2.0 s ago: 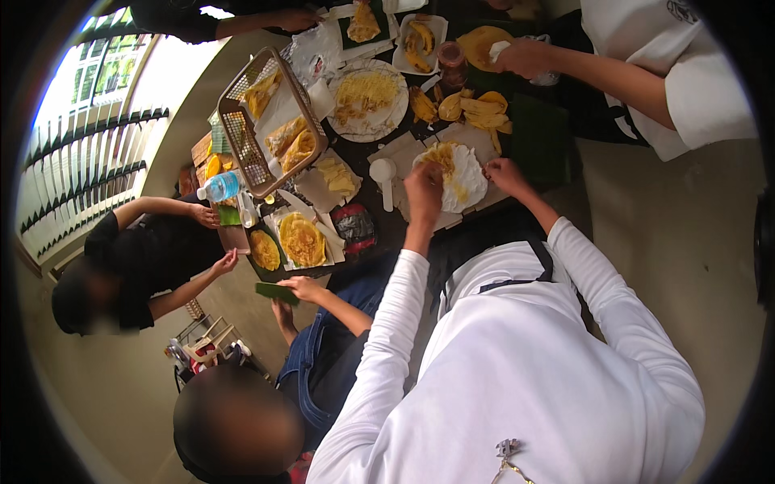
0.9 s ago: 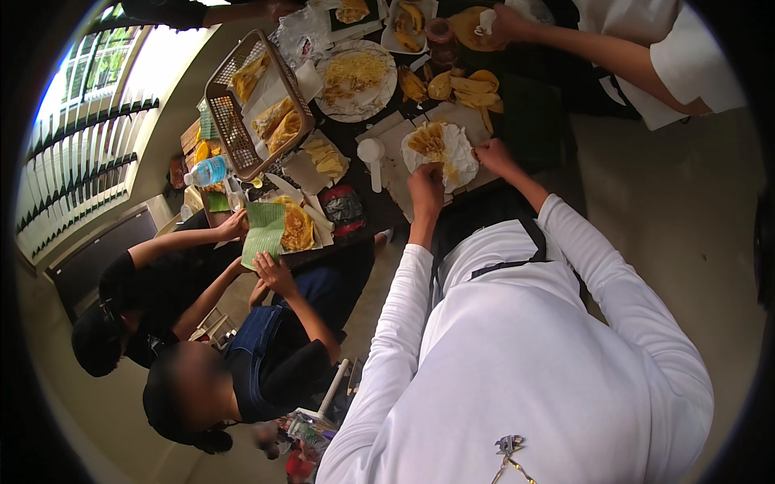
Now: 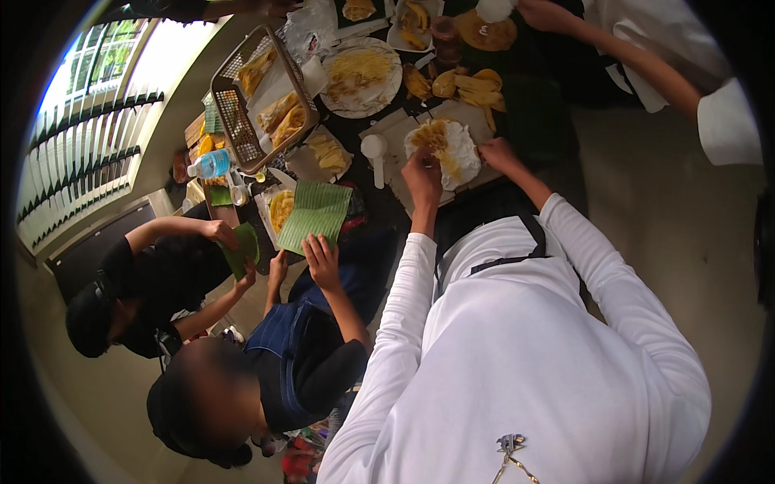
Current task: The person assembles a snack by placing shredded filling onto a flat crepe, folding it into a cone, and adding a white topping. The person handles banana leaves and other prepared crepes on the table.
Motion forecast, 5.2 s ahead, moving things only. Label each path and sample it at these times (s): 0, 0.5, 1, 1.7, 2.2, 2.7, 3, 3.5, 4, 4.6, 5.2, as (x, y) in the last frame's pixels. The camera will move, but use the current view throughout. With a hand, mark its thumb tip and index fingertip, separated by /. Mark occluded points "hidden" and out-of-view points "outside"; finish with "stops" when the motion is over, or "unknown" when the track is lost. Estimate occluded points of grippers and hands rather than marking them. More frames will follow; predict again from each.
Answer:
left hand: (434, 158)/(430, 149) (420, 169)/(413, 161) (425, 189)/(427, 183) (431, 174)/(435, 175) (430, 179)/(433, 181) (430, 184)/(426, 179) (433, 182)/(427, 172) (440, 177)/(426, 163) (435, 178)/(420, 159) (436, 172)/(426, 154) (448, 163)/(427, 152)
right hand: (476, 147)/(483, 155) (480, 136)/(482, 137) (482, 131)/(481, 137) (479, 123)/(476, 130) (476, 138)/(469, 134) (479, 143)/(471, 138) (477, 143)/(469, 138) (479, 143)/(470, 134) (474, 142)/(467, 133) (469, 147)/(465, 130) (469, 147)/(462, 132)

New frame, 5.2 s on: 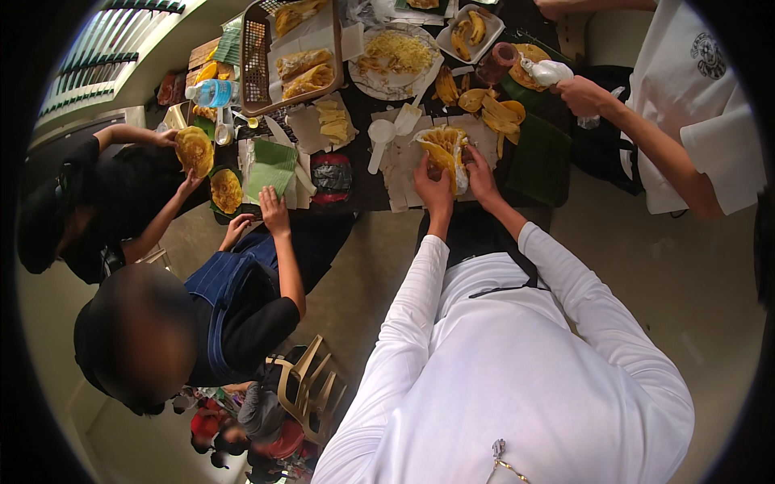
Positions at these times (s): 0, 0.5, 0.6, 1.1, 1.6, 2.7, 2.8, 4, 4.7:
left hand: (445, 171)/(428, 154) (440, 169)/(428, 155) (436, 170)/(428, 156) (434, 172)/(425, 159) (450, 181)/(432, 171) (450, 186)/(444, 182) (450, 187)/(444, 181) (443, 195)/(441, 186) (444, 194)/(440, 174)
right hand: (469, 164)/(466, 147) (467, 166)/(464, 146) (467, 166)/(463, 147) (461, 165)/(457, 146) (457, 163)/(453, 151) (448, 159)/(461, 142) (447, 160)/(461, 144) (443, 170)/(460, 152) (443, 171)/(460, 154)

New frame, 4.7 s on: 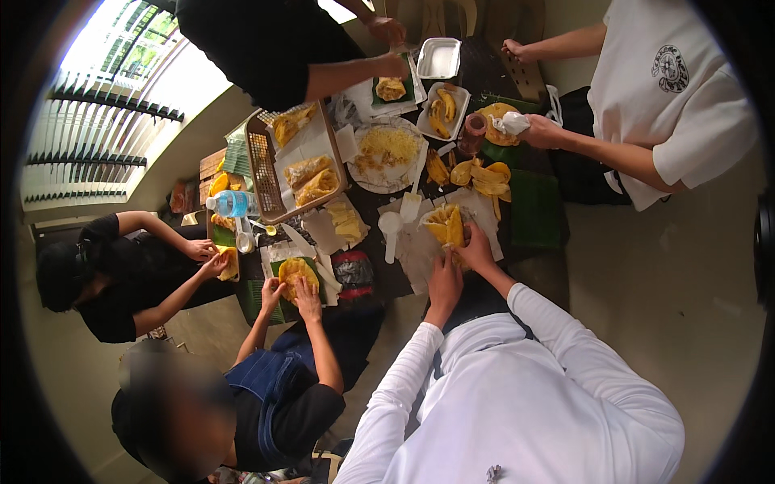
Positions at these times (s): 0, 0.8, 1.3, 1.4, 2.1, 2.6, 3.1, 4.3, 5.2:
left hand: (458, 266)/(451, 249) (464, 274)/(453, 256) (463, 260)/(441, 252) (463, 259)/(440, 251) (445, 242)/(433, 234) (446, 235)/(433, 229) (442, 233)/(433, 226) (453, 239)/(438, 217) (446, 225)/(435, 212)
right hand: (453, 246)/(464, 225) (459, 247)/(470, 239) (455, 247)/(468, 240) (455, 247)/(468, 240) (460, 239)/(468, 224) (456, 239)/(463, 217) (456, 236)/(460, 210) (455, 237)/(455, 208) (455, 225)/(457, 200)

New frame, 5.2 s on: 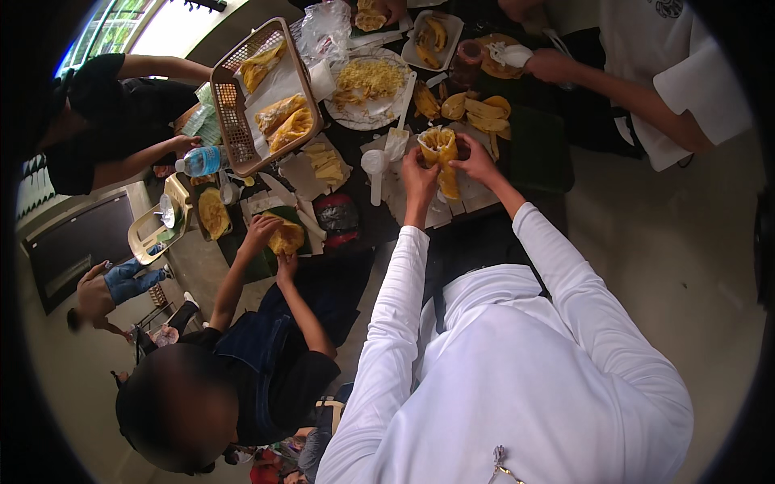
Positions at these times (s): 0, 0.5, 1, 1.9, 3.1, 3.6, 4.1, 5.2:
left hand: (437, 163)/(426, 148) (443, 189)/(431, 193) (452, 182)/(438, 182) (442, 181)/(436, 182) (432, 170)/(424, 174) (435, 169)/(432, 173) (432, 167)/(430, 171) (435, 179)/(426, 168)
right hand: (448, 163)/(450, 135) (448, 161)/(456, 136) (450, 165)/(463, 143) (448, 172)/(462, 155) (441, 176)/(454, 154) (445, 175)/(447, 159) stops

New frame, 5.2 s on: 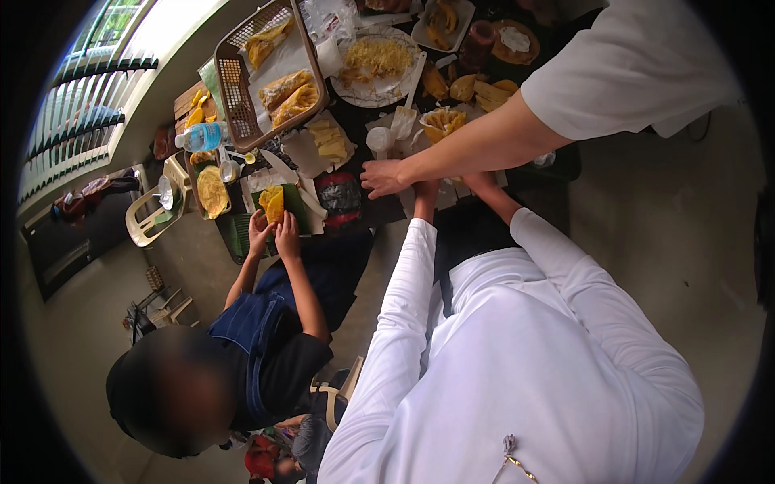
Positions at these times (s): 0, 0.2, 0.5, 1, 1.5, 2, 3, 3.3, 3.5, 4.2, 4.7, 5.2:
oval yellow mango piece: (464, 87) (464, 87) (464, 87) (464, 87) (464, 87) (464, 87) (464, 87) (464, 87) (464, 87) (461, 86) (471, 92) (479, 115)
left hand: (441, 162)/(432, 150) (443, 161)/(436, 150) (440, 161)/(426, 152) (440, 150)/(437, 153) (440, 147)/(436, 154) (441, 152)/(438, 154) (400, 173)/(381, 159) (403, 157)/(383, 142) (407, 169)/(391, 157) (402, 166)/(391, 158) (458, 85)/(458, 77) (470, 127)/(468, 113)
right hand: (451, 157)/(455, 147) (453, 161)/(457, 147) (454, 160)/(454, 143) (455, 160)/(453, 142) (456, 160)/(456, 141) (452, 161)/(450, 144) (475, 150)/(474, 135) (498, 139)/(500, 122) (492, 126)/(493, 110) (472, 94)/(470, 86) (489, 90)/(477, 82) (481, 123)/(483, 100)

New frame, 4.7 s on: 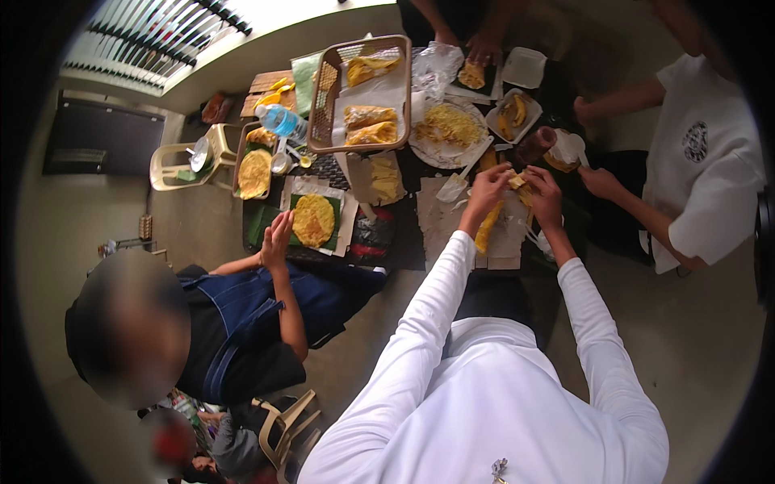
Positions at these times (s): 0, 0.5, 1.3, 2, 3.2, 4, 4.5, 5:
oval yellow mango piece: (517, 181) (517, 202) (416, 195) stops
red and black pouch: (373, 234) (373, 234) (374, 230) (395, 274) (378, 262) (377, 267) (380, 263) (380, 271)
left hand: (510, 172)/(510, 166) (508, 210)/(510, 198) (382, 247)/(376, 239) (368, 271)/(369, 268) (391, 279)/(388, 279) (377, 271)/(371, 260) (387, 267)/(381, 257) (380, 280)/(377, 264)
right hand: (532, 184)/(525, 174) (517, 209)/(524, 191) (460, 247)/(457, 234) (420, 222)/(391, 243) (381, 259)/(385, 260) (397, 251)/(397, 258) (378, 264)/(384, 264) (392, 266)/(378, 259)

